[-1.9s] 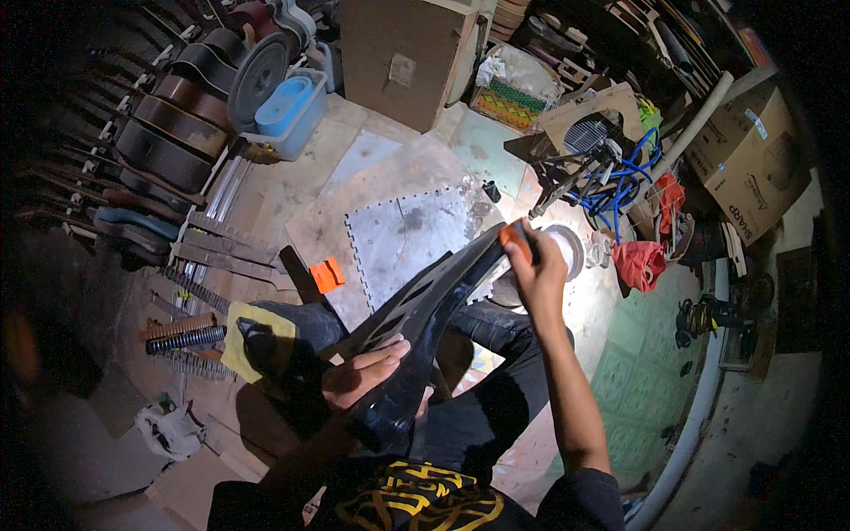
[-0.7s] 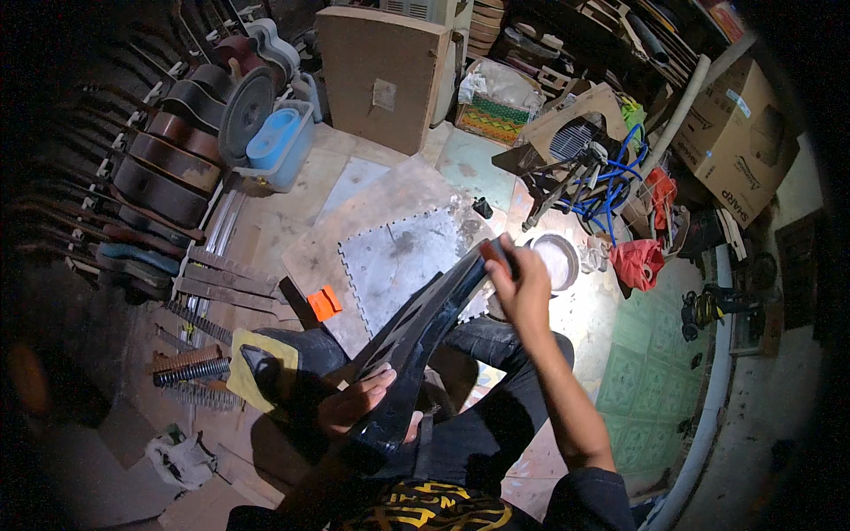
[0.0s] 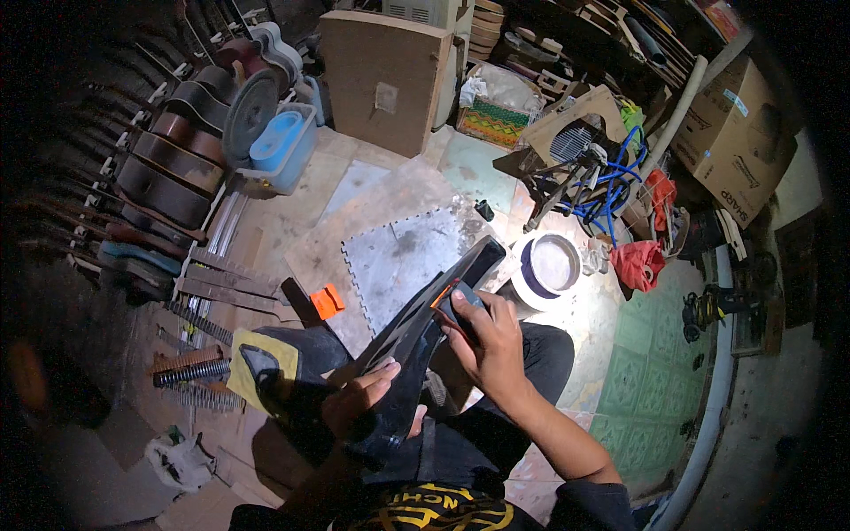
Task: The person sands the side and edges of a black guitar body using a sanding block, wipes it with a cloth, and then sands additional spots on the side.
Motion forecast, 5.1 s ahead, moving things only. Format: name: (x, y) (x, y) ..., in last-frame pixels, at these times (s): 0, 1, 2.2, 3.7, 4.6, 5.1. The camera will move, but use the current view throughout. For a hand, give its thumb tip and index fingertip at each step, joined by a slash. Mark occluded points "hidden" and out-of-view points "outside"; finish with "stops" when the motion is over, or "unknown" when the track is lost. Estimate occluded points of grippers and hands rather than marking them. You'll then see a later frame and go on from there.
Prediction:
black guitar body: (414, 340) (422, 333) (420, 334) (430, 349) (425, 341) (419, 346)
orange and black sanding block: (457, 307) (479, 276) (452, 356) (461, 405) (450, 377) (490, 280)
left hand: (420, 407)/(398, 382) (430, 389)/(407, 350) (438, 390)/(418, 358) (444, 402)/(437, 376) (412, 393)/(413, 382) (407, 417)/(396, 388)
right hand: (465, 309)/(472, 280) (467, 303)/(475, 272) (454, 365)/(462, 325) (464, 417)/(475, 375) (446, 398)/(456, 358) (487, 296)/(497, 268)

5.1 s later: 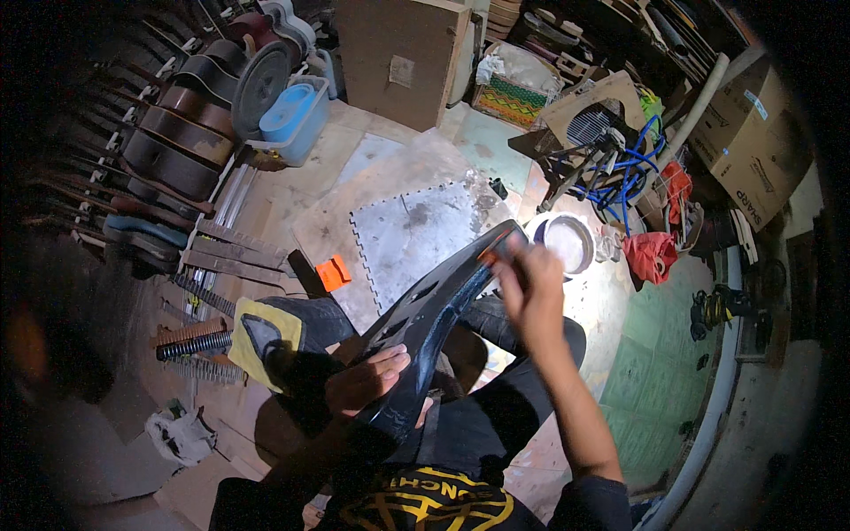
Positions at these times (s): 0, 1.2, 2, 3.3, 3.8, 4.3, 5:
black guitar body: (425, 323) (423, 313) (434, 317) (432, 318) (440, 317) (441, 313) (438, 305)
orange and black sanding block: (502, 256) (497, 252) (502, 257) (490, 263) (506, 252) (482, 325) (502, 335)
left hand: (409, 397)/(399, 365) (406, 395)/(388, 358) (426, 384)/(411, 351) (426, 372)/(414, 351) (420, 361)/(422, 354) (447, 373)/(442, 356) (483, 350)/(464, 309)
right hand: (498, 273)/(510, 244) (495, 270)/(508, 242) (504, 270)/(519, 243) (498, 273)/(508, 250) (505, 270)/(519, 245) (477, 339)/(492, 301) (494, 360)/(512, 314)

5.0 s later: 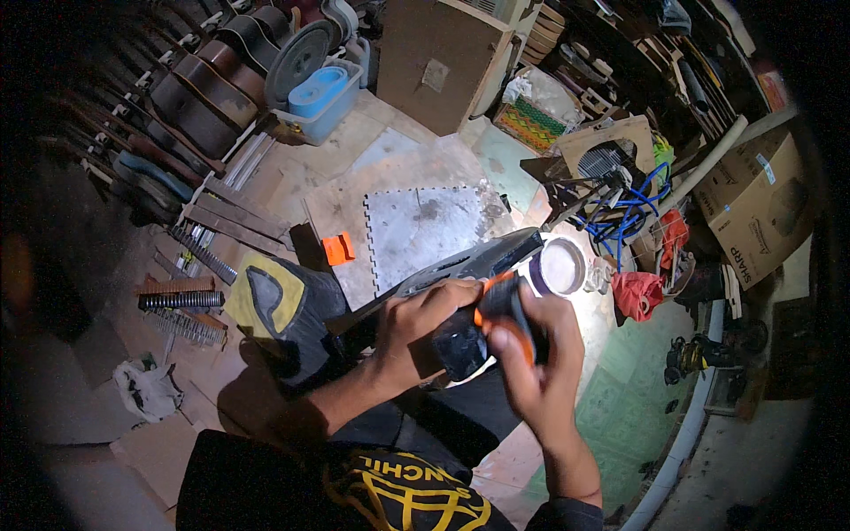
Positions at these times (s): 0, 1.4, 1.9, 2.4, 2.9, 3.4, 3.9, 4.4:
black guitar body: (449, 281) (463, 277) (466, 283) (455, 282) (455, 283) (455, 282) (452, 282) (438, 284)
orange and black sanding block: (506, 313) (527, 351) (522, 344) (502, 368) (503, 348) (508, 310) (490, 315) (513, 247)
left hand: (483, 330)/(473, 288) (522, 335)/(521, 284) (497, 343)/(509, 301) (486, 341)/(500, 300) (472, 339)/(487, 301) (462, 337)/(474, 306) (457, 338)/(457, 313) (418, 334)/(422, 319)
right hand: (495, 336)/(519, 295) (512, 376)/(530, 333) (505, 372)/(537, 331) (490, 387)/(526, 340) (498, 357)/(527, 321) (487, 345)/(511, 303) (471, 350)/(497, 308) (498, 270)/(516, 247)

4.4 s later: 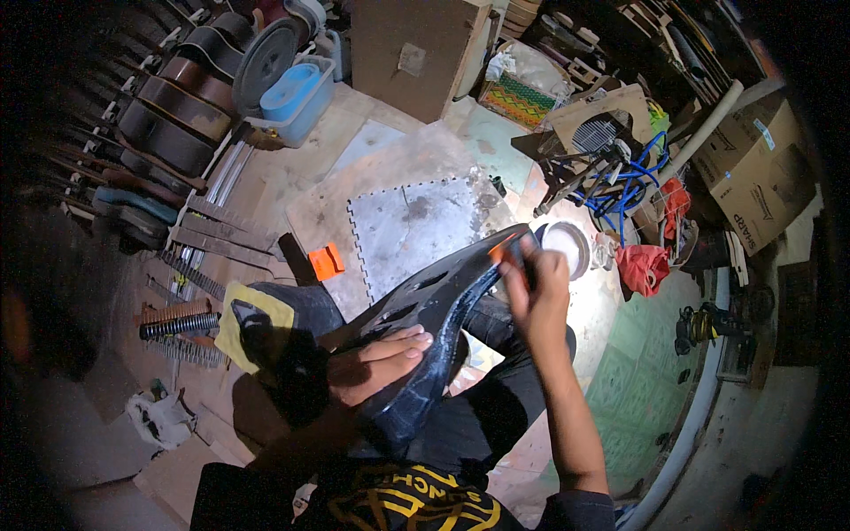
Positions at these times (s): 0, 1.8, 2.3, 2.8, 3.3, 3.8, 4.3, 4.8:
black guitar body: (432, 312) (418, 317) (388, 352) (313, 338) (425, 302) (409, 327) (435, 285) (419, 286)
yellow and grey cloth: (254, 327) (254, 327) (254, 327) (263, 341) (383, 425) (441, 301) (518, 214) (530, 386)
left hand: (415, 368)/(417, 354) (424, 357)/(401, 328) (420, 389)/(428, 371) (408, 378)/(399, 339) (443, 365)/(428, 333) (405, 336)/(391, 320) (406, 346)/(380, 306) (398, 331)/(375, 286)
right hand: (499, 279)/(516, 252) (526, 239)/(533, 232) (275, 337)/(240, 318) (267, 345)/(246, 280) (367, 485)/(325, 429) (436, 310)/(410, 277) (524, 218)/(523, 219) (535, 400)/(548, 366)

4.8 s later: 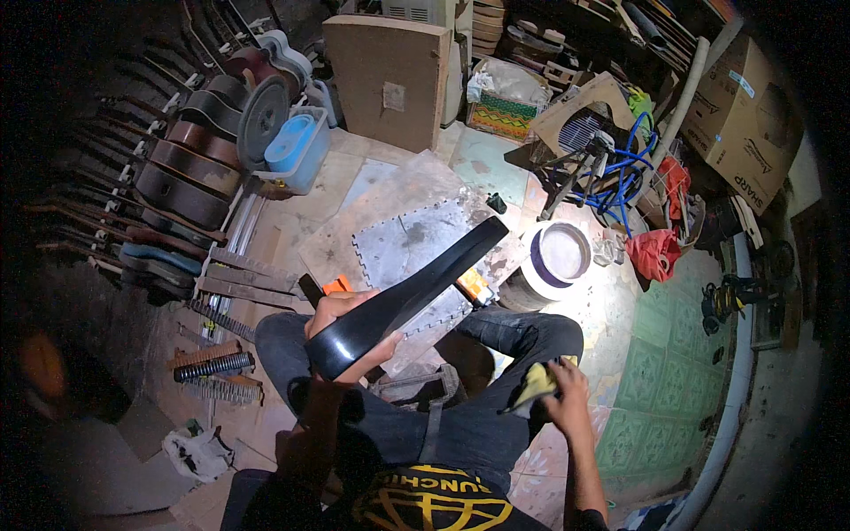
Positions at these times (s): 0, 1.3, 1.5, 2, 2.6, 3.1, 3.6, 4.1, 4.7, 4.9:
black guitar body: (409, 295) (393, 303) (382, 288) (382, 281) (362, 259) (381, 282) (378, 277) (372, 266) (373, 273) (381, 267)
yellow and grey cloth: (542, 384) (563, 389) stops
left hand: (395, 336)/(371, 298) (365, 323)/(341, 286) (334, 311)/(317, 272) (220, 219)/(261, 210) (463, 295)/(429, 238) (374, 275)/(345, 224) (294, 209)/(269, 183) (503, 333)/(500, 287) (249, 215)/(250, 208) (258, 206)/(250, 189)
right hand: (549, 397)/(557, 362) (521, 250)/(523, 245) (509, 276)/(512, 242) (469, 301)/(490, 273) (455, 304)/(482, 278) (458, 314)/(483, 287) (458, 312)/(487, 289) (469, 305)/(486, 283) (457, 318)/(485, 293) (462, 317)/(490, 293)

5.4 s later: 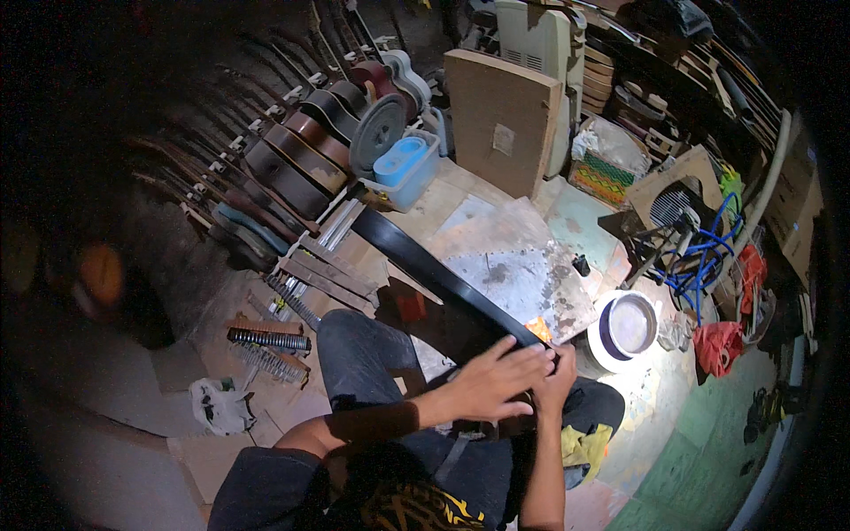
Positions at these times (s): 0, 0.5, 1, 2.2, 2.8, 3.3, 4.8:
black guitar body: (449, 285) (460, 302) (458, 272) (450, 283) (465, 293) (453, 294) (464, 253)
left hand: (526, 410)/(548, 368) (378, 226)/(378, 220) (522, 338)/(502, 275) (523, 392)/(539, 353) (454, 283)/(454, 247) (382, 218)/(369, 184) (495, 336)/(505, 293)
right hand: (521, 363)/(549, 346) (524, 376)/(557, 361) (522, 367)/(557, 356) (509, 362)/(538, 347) (513, 363)/(547, 351) (505, 360)/(540, 346) (494, 328)/(529, 327)

